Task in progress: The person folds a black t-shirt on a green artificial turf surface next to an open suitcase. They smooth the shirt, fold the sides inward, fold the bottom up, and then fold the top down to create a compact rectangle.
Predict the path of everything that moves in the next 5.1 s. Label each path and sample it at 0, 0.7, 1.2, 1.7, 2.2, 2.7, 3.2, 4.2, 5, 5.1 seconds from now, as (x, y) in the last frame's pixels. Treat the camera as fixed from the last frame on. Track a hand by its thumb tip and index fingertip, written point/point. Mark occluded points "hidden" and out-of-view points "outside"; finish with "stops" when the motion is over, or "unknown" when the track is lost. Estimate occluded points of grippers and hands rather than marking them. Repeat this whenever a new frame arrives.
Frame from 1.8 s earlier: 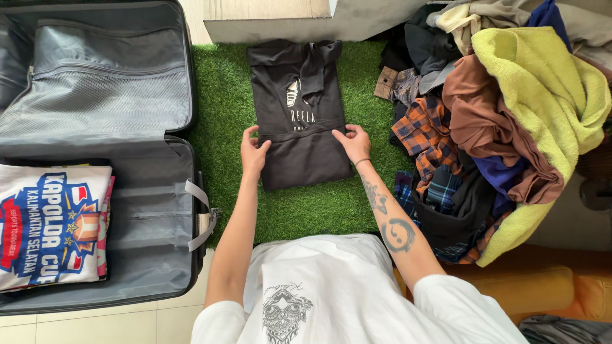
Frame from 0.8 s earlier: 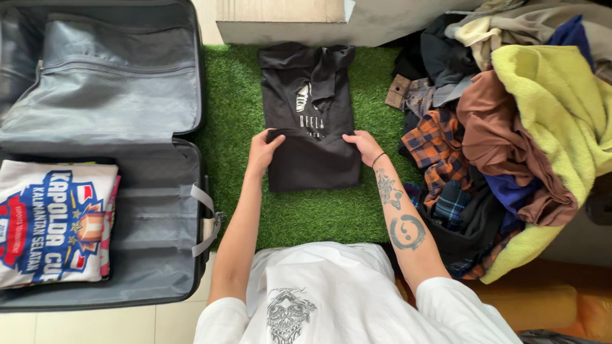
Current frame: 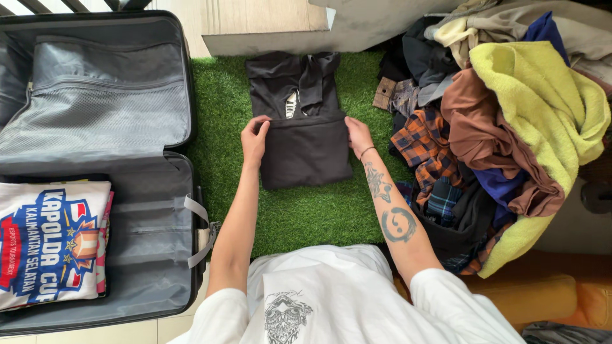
black t-shirt: (299, 119) (301, 122) (302, 125) (306, 156) (308, 153) (309, 152) (310, 155) (308, 148) stops
left hand: (269, 124)/(265, 118) (273, 190)/(266, 185) (268, 191)/(266, 191) (271, 221)/(263, 218) (272, 200)/(267, 201) (270, 197)/(269, 204) (271, 195)/(269, 200) (269, 154)/(266, 155) (274, 219)/(265, 205) (274, 221)/(265, 206)
right hand: (346, 119)/(341, 119) (348, 176)/(351, 175) (353, 181)/(353, 179) (355, 209)/(357, 212) (357, 197)/(360, 197) (358, 194)/(359, 198) (357, 192)/(359, 194) (351, 142)/(354, 141) (353, 198)/(360, 187) (353, 200)/(361, 187)

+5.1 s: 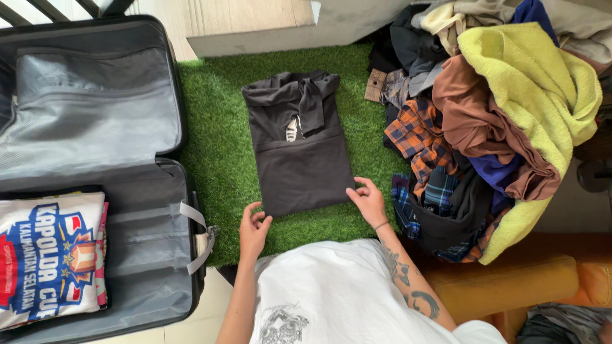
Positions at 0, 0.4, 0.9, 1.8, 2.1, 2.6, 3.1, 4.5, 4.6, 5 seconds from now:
black t-shirt: (298, 144) (299, 149) (303, 160) (306, 157) stops
left hand: (271, 218)/(261, 203) (265, 220)/(257, 208) (257, 212)/(254, 204) (296, 124)/(292, 121) (289, 130)/(286, 128) (290, 139)/(289, 133) (254, 102)/(259, 92) (290, 102)/(281, 94) (302, 124)/(294, 111) (307, 154)/(301, 138)
right hand: (348, 192)/(355, 179) (348, 205)/(353, 188) (365, 183)/(367, 178) (324, 128)/(334, 122) (307, 125)/(308, 130) (306, 120)/(305, 117) (295, 117)/(302, 114) (328, 112)/(332, 113) (328, 110)/(332, 110) (301, 108)/(308, 110)

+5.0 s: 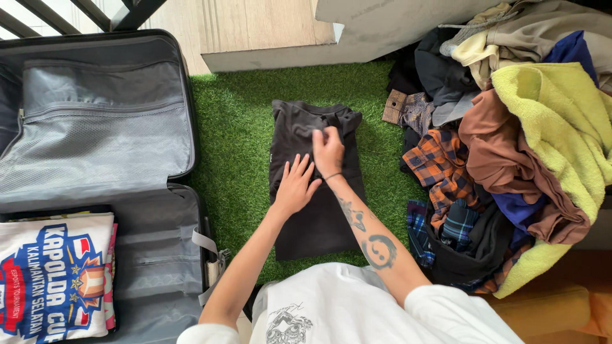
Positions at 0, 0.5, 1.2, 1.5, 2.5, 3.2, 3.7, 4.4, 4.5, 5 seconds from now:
black t-shirt: (318, 180) (318, 178) (319, 177) (316, 174) (317, 176) (321, 173) (320, 185) (326, 214) (326, 217) (322, 175)
left hand: (318, 179)/(312, 161) (307, 149)/(305, 143) (310, 130)/(293, 113) (307, 138)/(308, 125) (336, 165)/(340, 136) (319, 238)/(321, 223) (288, 267)/(287, 243) (279, 286)/(283, 276) (280, 278)/(282, 270) (269, 152)/(260, 142)
right hand: (314, 131)/(321, 132) (333, 146)/(343, 142) (346, 115)/(362, 105) (348, 98)/(353, 93) (353, 150)/(367, 127) (297, 148)/(301, 119) (351, 258)/(358, 227) (383, 270)/(378, 262) (384, 263)/(382, 256) (376, 155)/(385, 145)

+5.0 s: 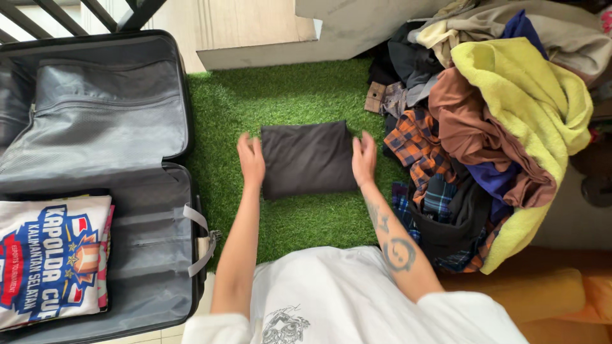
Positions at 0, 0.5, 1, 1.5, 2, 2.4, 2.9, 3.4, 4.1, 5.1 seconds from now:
black t-shirt: (307, 160) (304, 160) (304, 193) stops
left hand: (257, 137)/(249, 130) (269, 194)/(263, 191) (265, 236)/(260, 232) (258, 172)/(252, 171) (254, 163)/(253, 167) (250, 167)/(246, 167) (268, 230)/(259, 228) (264, 216)/(251, 205) (299, 204)/(282, 180) (256, 159)/(252, 159)
right hand: (355, 139)/(363, 131) (345, 176)/(351, 179) (352, 203)/(356, 203) (339, 150)/(340, 154) (343, 147)/(345, 155) (341, 150)/(346, 153) (336, 206)/(349, 205) (333, 201)/(345, 185) (328, 164)/(335, 141) (259, 198)/(263, 167)

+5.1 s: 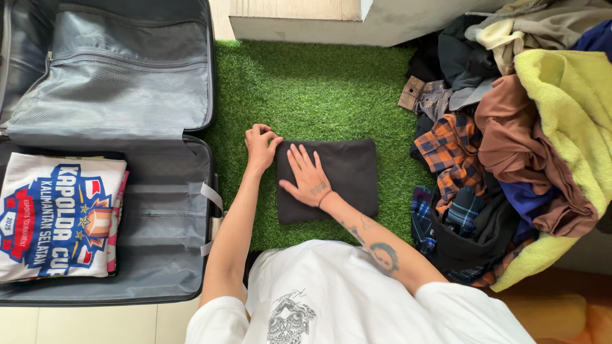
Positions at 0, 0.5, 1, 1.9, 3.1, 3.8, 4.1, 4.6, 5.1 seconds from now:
left hand: (281, 139)/(276, 139) (281, 140)/(278, 140) (325, 196)/(316, 172) (279, 136)/(273, 143) (310, 176)/(305, 159) (286, 143)/(280, 129) (284, 140)/(279, 139) (280, 136)/(278, 134) (281, 136)/(279, 133)
right hand: (282, 183)/(290, 150) (295, 213)/(298, 182) (340, 153)/(351, 131) (371, 130)/(372, 144) (366, 154)/(374, 140) (299, 171)/(310, 143) (295, 195)/(304, 165) (276, 175)/(287, 143) (293, 229)/(281, 208)

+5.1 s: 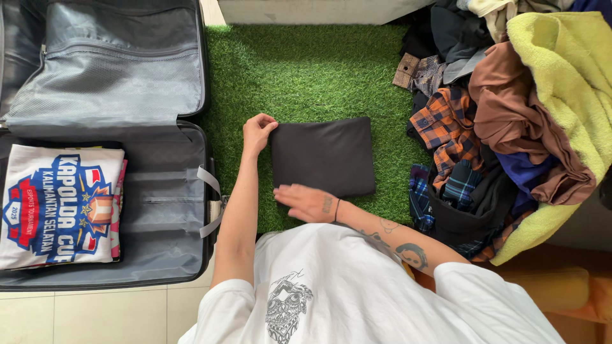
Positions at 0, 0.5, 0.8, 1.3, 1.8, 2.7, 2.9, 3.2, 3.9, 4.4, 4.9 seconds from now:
left hand: (276, 123)/(273, 121) (310, 159)/(298, 140) (313, 159)/(300, 138) (319, 134)/(306, 113) (324, 188)/(312, 163) (286, 185)/(271, 167) (287, 186)/(271, 167) (288, 186)/(271, 166) (289, 185)/(269, 166) (301, 199)/(281, 172) (288, 205)/(293, 189)
right hand: (291, 213)/(278, 193) (311, 163)/(315, 137) (345, 141)/(361, 119) (326, 169)/(345, 144) (335, 149)/(350, 126) (271, 162)/(273, 133) (270, 163)/(271, 135) (279, 182)/(276, 155) (332, 151)/(346, 126) (340, 179)/(347, 154) (364, 196)/(357, 178)

